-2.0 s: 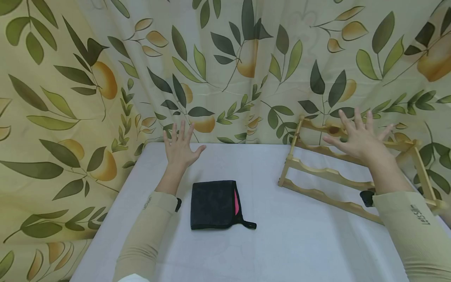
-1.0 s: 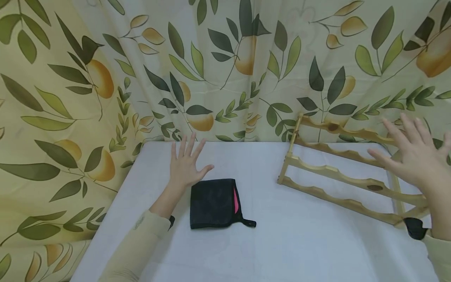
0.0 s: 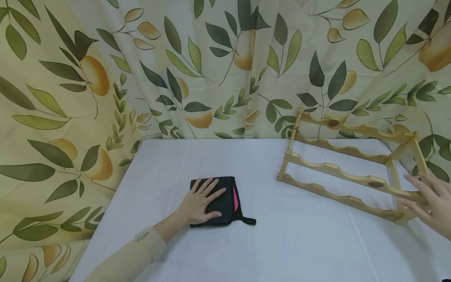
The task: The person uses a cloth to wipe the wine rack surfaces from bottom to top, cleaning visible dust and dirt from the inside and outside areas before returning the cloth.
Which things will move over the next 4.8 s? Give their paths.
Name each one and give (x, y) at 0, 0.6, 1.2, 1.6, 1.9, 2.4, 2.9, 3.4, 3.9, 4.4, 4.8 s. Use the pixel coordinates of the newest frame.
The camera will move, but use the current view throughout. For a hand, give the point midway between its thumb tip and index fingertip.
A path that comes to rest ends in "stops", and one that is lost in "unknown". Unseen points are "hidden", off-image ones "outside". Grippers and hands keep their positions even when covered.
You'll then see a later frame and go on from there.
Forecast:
black cloth with pink trim: (215, 202) (214, 202) (214, 201) (215, 202) (215, 202) (218, 204) (226, 202) (229, 202) (233, 195) (235, 189) (242, 183)
wooden wine rack: (350, 165) (350, 165) (350, 165) (350, 165) (343, 167) (328, 167) (310, 164) (290, 160) (272, 158) (255, 157) (247, 156)
left hand: (231, 200) (233, 205) (234, 204) (233, 206) (233, 209) (235, 213) (241, 216) (241, 213) (245, 206) (249, 202) (259, 195)
right hand: (412, 189) (413, 195) (412, 194) (414, 194) (409, 195) (390, 195) (369, 189) (347, 183) (325, 177) (305, 175) (296, 174)

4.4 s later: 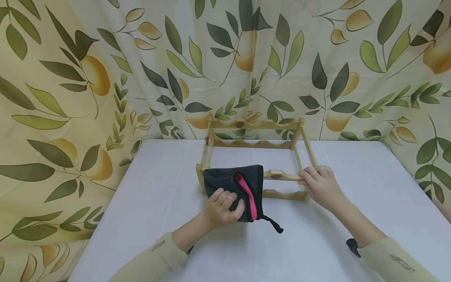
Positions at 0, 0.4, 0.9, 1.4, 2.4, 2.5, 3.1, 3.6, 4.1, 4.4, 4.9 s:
black cloth with pink trim: (235, 191) (242, 185) (254, 177) (255, 174) (254, 171) (255, 171) (253, 174) (250, 189) (255, 185) stops
left hand: (249, 204) (259, 198) (278, 193) (280, 190) (281, 181) (282, 182) (280, 184) (277, 200) (283, 193) stops
right hand: (306, 178) (297, 177) (297, 177) (300, 174) stops

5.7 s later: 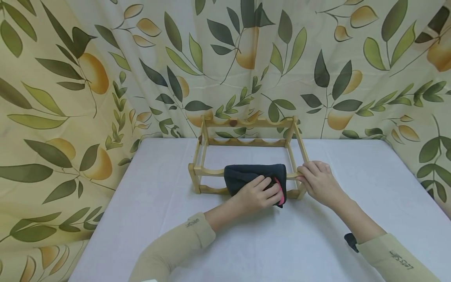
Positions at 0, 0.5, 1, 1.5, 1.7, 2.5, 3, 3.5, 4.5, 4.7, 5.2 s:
black cloth with pink trim: (256, 182) (256, 185) (254, 188) (247, 183) (236, 177) (253, 176) (256, 174) (255, 174) (247, 185) (246, 184) (253, 180)
left hand: (287, 191) (286, 196) (284, 199) (273, 196) (263, 191) (283, 188) (285, 184) (287, 183) (276, 191) (276, 193) (281, 190)

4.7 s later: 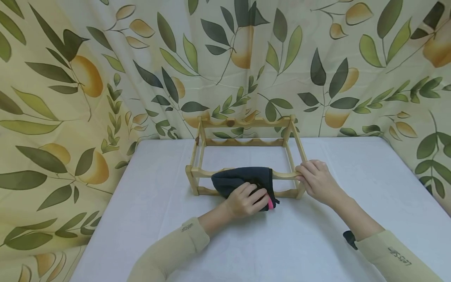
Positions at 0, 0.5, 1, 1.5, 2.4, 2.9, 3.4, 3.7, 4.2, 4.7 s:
black cloth with pink trim: (244, 186) (250, 181) (247, 185) (249, 182) (246, 190) (248, 191) (245, 187) (235, 182) (225, 177) (219, 169)
left hand: (274, 194) (279, 190) (278, 190) (280, 190) (277, 197) (278, 196) (277, 196) (269, 192) (257, 186) (250, 178)
right hand: (303, 175) (303, 175) (303, 175) (303, 175) (303, 175) (303, 175) (303, 175) (303, 175) (303, 175) (291, 176)

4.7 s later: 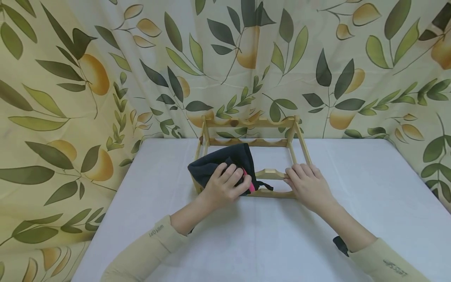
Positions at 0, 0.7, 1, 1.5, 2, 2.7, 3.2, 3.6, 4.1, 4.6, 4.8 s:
black cloth with pink trim: (223, 168) (229, 134) (234, 133) (233, 132) (230, 138) (229, 143) (227, 142) stops
left hand: (255, 177) (261, 139) (265, 134) (264, 130) (258, 135) (255, 142) (251, 139) (250, 139) (248, 138) stops
right hand: (295, 177) (295, 181) (295, 183) (295, 186) (296, 187) (296, 191) stops

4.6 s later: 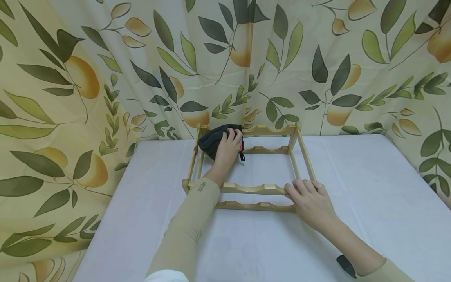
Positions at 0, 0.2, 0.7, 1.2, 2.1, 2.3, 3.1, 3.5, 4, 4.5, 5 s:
black cloth with pink trim: (221, 142) (220, 142) (217, 147) (219, 150) (217, 151) (226, 149) (220, 148) (225, 144) (220, 149) (221, 148) (223, 144)

